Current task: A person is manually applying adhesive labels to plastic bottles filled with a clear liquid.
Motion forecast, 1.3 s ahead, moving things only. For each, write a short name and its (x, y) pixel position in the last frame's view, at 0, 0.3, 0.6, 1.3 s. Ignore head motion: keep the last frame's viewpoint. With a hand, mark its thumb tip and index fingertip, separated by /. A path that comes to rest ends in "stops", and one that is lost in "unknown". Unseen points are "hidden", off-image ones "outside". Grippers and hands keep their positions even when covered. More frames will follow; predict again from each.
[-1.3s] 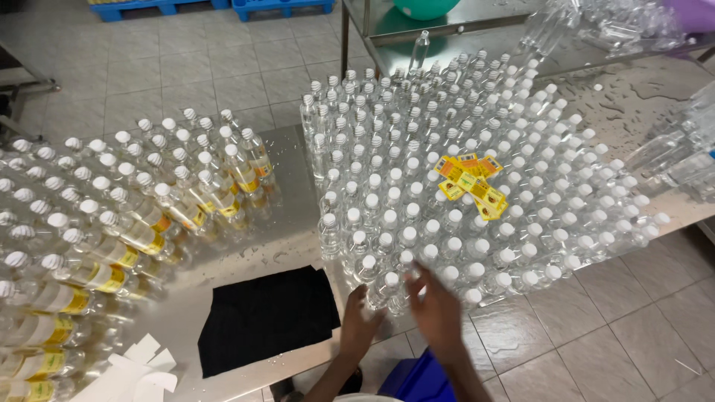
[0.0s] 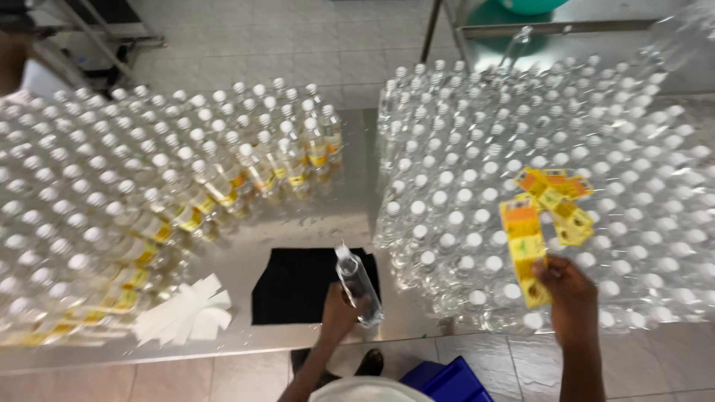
clear plastic bottle with white cap: (357, 286) (317, 281) (315, 284) (273, 280)
yellow adhesive label with white backing: (525, 250) (393, 281) (336, 264) (275, 283)
left hand: (369, 298)/(357, 288) (328, 286)/(314, 280) (309, 274)/(301, 261) (267, 275)/(260, 285)
right hand: (534, 265)/(537, 259) (407, 294)/(407, 286) (347, 274)/(349, 267) (270, 291)/(278, 272)

